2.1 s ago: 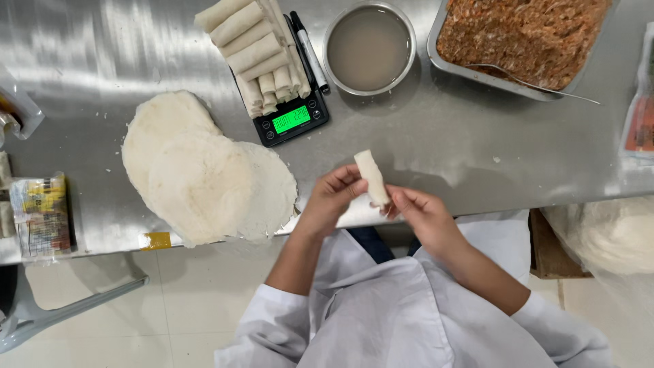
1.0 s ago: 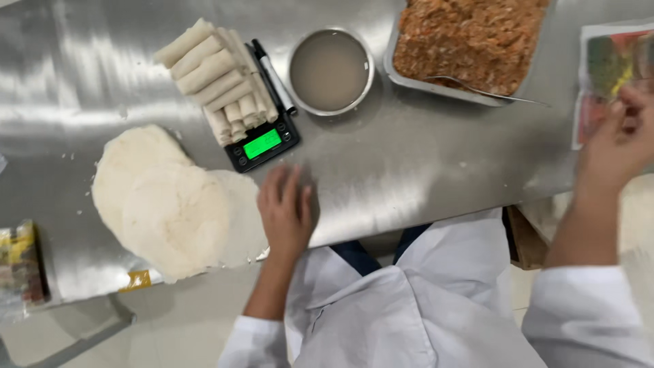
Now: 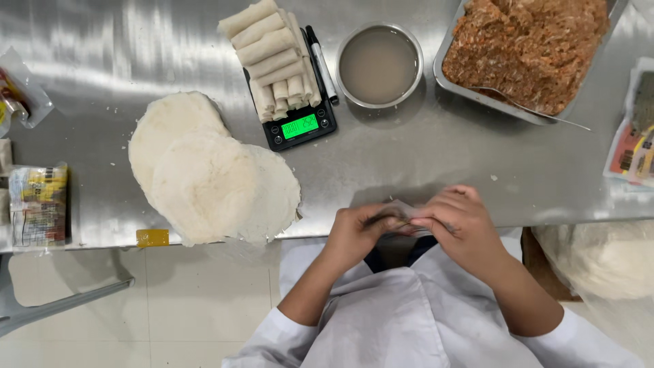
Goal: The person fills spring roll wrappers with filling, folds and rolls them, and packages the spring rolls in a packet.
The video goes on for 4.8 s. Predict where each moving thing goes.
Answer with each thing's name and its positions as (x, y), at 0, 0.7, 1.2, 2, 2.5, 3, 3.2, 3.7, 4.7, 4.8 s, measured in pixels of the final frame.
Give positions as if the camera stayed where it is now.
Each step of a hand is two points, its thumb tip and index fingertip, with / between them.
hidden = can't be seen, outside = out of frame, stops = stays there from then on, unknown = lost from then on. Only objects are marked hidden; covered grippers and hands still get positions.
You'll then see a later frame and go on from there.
single spring roll: (266, 47) (269, 38) (345, 120) (344, 113) stops
printed plastic packet: (401, 217) (524, 177) (610, 150) (604, 154) stops
spring roll wrapper: (264, 192) (264, 192) (264, 192) (251, 187) (405, 187) (408, 187) (417, 186) (421, 186) stops
spring roll wrapper: (264, 192) (264, 192) (264, 192) (251, 187) (405, 187) (409, 187) (417, 186) (419, 186) (418, 188) (415, 184)
left hand: (399, 219)/(397, 208) (255, 59)/(262, 33) (345, 138)/(333, 104) (284, 190)/(282, 190) (385, 235)/(391, 249) (364, 213)/(366, 206) (384, 215)/(386, 207) (391, 213)/(387, 210) (373, 206)/(380, 209) (370, 206)/(373, 207)

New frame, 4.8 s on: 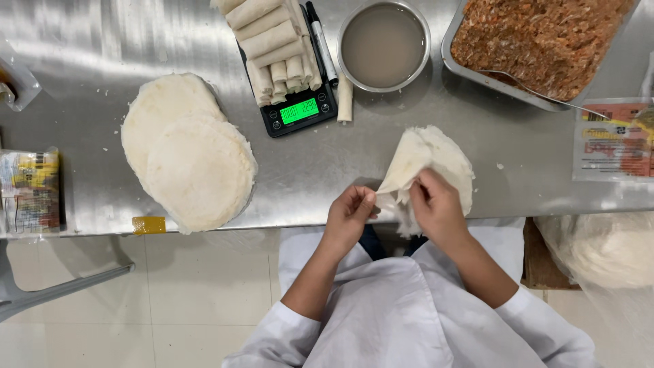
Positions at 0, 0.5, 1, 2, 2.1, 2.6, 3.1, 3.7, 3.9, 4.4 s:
spring roll wrapper: (429, 174) (430, 175) (400, 188) (404, 193) (394, 207) (415, 177) (408, 172) (400, 167) (409, 164) (404, 163)
spring roll wrapper: (419, 172) (420, 175) (391, 187) (395, 193) (387, 207) (233, 176) stops
left hand: (373, 195)/(376, 196) (374, 206)/(387, 185) (354, 200)/(367, 168) (368, 198)/(376, 168) (359, 191)/(368, 175) (229, 166)/(203, 153) (369, 170)/(379, 158) (389, 206)/(386, 198) (389, 198)/(387, 196) (392, 202)/(389, 200)
right hand: (415, 182)/(405, 178) (406, 189)/(406, 189) (417, 198)/(405, 174) (408, 190)/(391, 178) (403, 187)/(390, 175) (447, 174)/(449, 159) (440, 186)/(427, 174) (430, 175)/(417, 159) (413, 213)/(411, 199) (396, 215)/(395, 203)

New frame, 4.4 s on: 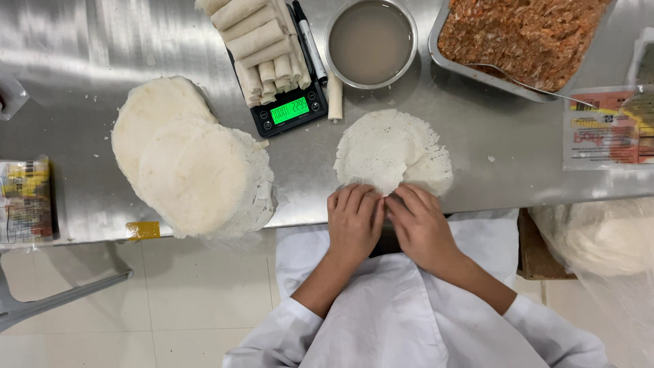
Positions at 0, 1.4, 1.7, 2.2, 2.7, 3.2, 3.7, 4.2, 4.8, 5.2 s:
metal fork: (531, 88) (531, 88) (531, 88) (523, 84) (590, 51) (556, 88) (424, 184) (453, 175) (525, 97) (546, 93)
portion of meat filling: hidden hidden hidden hidden hidden (514, 78) (393, 188) (394, 188) (392, 189) hidden
left hand: (383, 199)/(380, 197) (406, 224)/(398, 192) (403, 232)/(395, 201) (412, 227)/(404, 194) (409, 230)/(406, 201) (396, 222)/(395, 203) (397, 219)/(392, 206) (397, 210)/(389, 202) (385, 196)/(386, 198) (392, 173)/(389, 168)
right hand: (388, 212)/(386, 200) (390, 163)/(375, 146) (369, 164)/(354, 142) (547, 93)/(564, 92) (629, 101)/(593, 48) (559, 86)/(542, 88) (437, 181)/(428, 185) (464, 175)/(464, 175) (555, 128)/(535, 107) (399, 183)/(398, 177)

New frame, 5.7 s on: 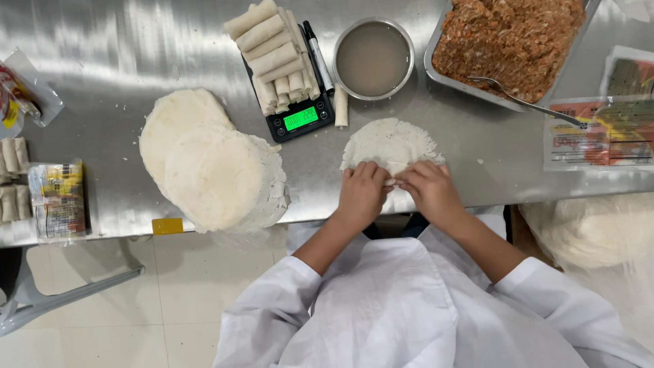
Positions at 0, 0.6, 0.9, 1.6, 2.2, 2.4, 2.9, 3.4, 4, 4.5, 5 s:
left hand: (390, 189)/(386, 178) (359, 190)/(361, 177) (360, 182)/(362, 175) (388, 172)/(401, 171) (380, 179)/(386, 178) (378, 178)/(392, 150) (383, 162)/(389, 161) (376, 176)/(377, 173) (389, 177)/(397, 164) (388, 175)/(392, 160) (385, 170)/(394, 159)
right hand: (399, 181)/(398, 178) (391, 175)/(381, 169) (388, 174)/(372, 171) (426, 177)/(422, 163) (402, 174)/(394, 168) (401, 174)/(393, 170) (404, 157)/(399, 157) (397, 173)/(399, 171) (406, 114)/(392, 104) (418, 105)/(391, 90) (403, 151)/(373, 147)

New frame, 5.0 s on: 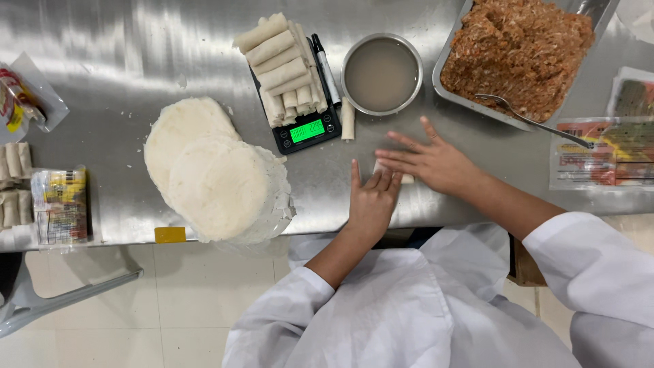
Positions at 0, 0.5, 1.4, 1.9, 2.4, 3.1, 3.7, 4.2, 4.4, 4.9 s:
printed plastic packet: (605, 153) (605, 153) (605, 153) (605, 153) (605, 153) (605, 153) (610, 149) (585, 155) (442, 180) (326, 184)
spring roll wrapper: (393, 174) (393, 170) (395, 165) (395, 156) (393, 154) (274, 42) (268, 47) stops
left hand: (392, 184)/(400, 173) (391, 184)/(400, 174) (385, 160)/(382, 160) (383, 154)/(384, 152) (387, 161)/(390, 145) (273, 74)/(284, 49) (313, 142)/(317, 124) (405, 200)/(410, 190) (414, 192)/(417, 179) (298, 158)/(268, 137)
right hand: (410, 165)/(379, 161) (429, 163)/(399, 155) (408, 161)/(407, 162) (411, 152)/(405, 150) (405, 156)/(402, 147) (387, 192)/(378, 183) (547, 162)/(556, 153) (551, 170)/(551, 169) (413, 216)/(412, 206) (401, 164)/(394, 149)

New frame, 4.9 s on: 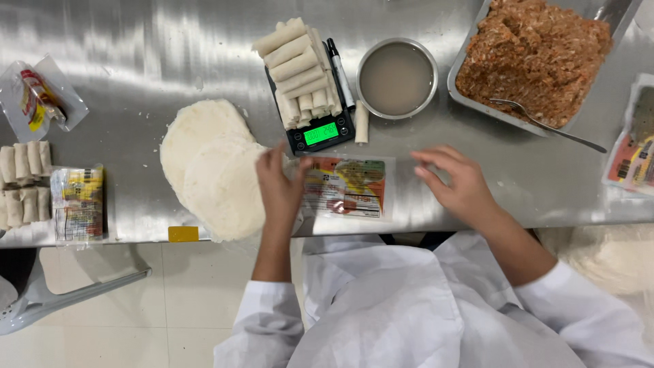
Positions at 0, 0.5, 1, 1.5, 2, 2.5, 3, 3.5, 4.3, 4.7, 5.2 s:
bunch of spring rolls: (292, 62) (288, 60) (281, 53) (271, 57) (423, 111) (489, 167) (474, 158) (474, 159) (475, 160) (489, 155) (489, 155)
single spring roll: hidden hidden hidden hidden hidden hidden hidden hidden (439, 176) (462, 170) (435, 179)
single spring roll: hidden hidden hidden hidden hidden hidden hidden hidden (495, 154) (463, 178) (462, 171)
left hand: (314, 162)/(285, 141) (243, 59)/(244, 42) (236, 35)/(264, 33) (230, 56)/(242, 40) (409, 114)/(389, 80) (453, 179)/(437, 163) (450, 178)/(442, 168) (455, 171)/(444, 151) (448, 180)/(444, 161) (464, 205)/(476, 170) (448, 191)/(441, 167)
right hand: (418, 170)/(411, 155) (314, 28)/(296, 18) (284, 25)/(285, 19) (272, 38)/(278, 18) (438, 103)/(447, 90) (507, 156)/(525, 141) (494, 158)/(501, 145) (487, 167)/(503, 144) (507, 165)/(509, 152) (472, 191)/(467, 171) (460, 194)/(468, 170)

